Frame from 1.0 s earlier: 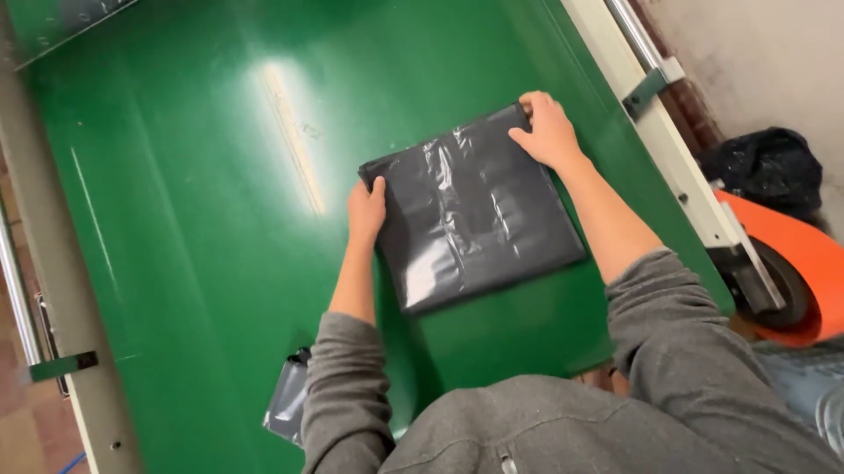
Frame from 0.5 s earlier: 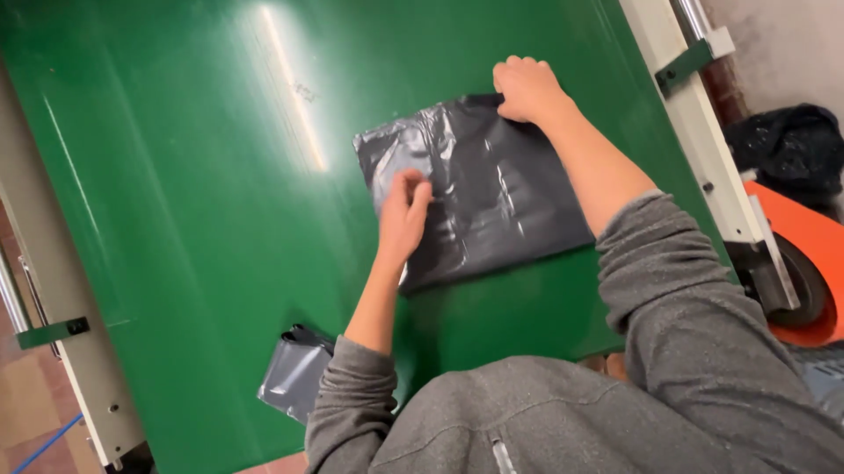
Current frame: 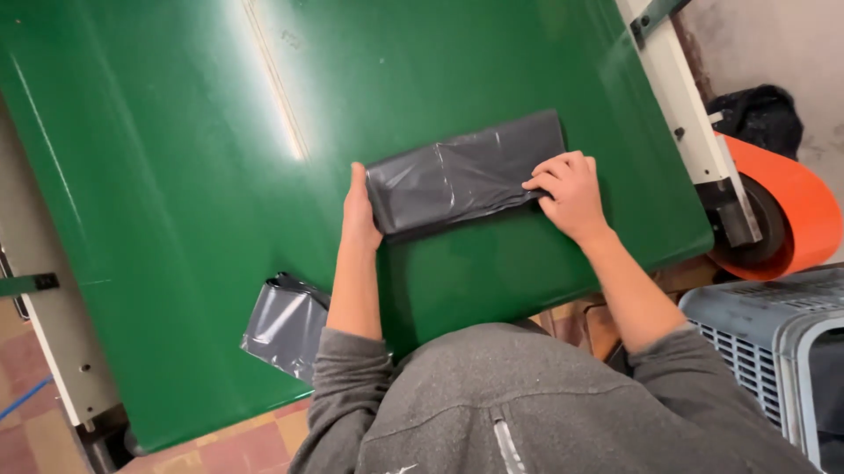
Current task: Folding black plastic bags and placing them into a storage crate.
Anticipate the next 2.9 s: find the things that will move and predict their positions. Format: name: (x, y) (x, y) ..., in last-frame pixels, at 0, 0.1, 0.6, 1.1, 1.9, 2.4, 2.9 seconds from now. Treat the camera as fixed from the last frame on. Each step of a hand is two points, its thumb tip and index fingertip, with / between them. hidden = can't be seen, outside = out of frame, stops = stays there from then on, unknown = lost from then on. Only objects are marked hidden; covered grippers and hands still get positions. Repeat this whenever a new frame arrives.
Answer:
black plastic bag: (464, 175) (465, 178) (485, 213) (498, 213) (283, 284) (292, 292) (497, 370)
small folded black plastic bag: (287, 329) (287, 329) (287, 329) (287, 329) (262, 324) (252, 321) outside
left hand: (351, 167)/(386, 165) (390, 185)/(371, 172) (460, 264)/(449, 256) (472, 194)/(453, 185) (255, 271)/(229, 256) (288, 266)/(269, 258) (480, 403)/(481, 377)
right hand: (541, 195)/(530, 189) (543, 200)/(535, 194) (467, 276)/(457, 262) (518, 236)/(510, 229) (302, 290)/(306, 272) (298, 309)/(314, 260) (522, 398)/(539, 382)

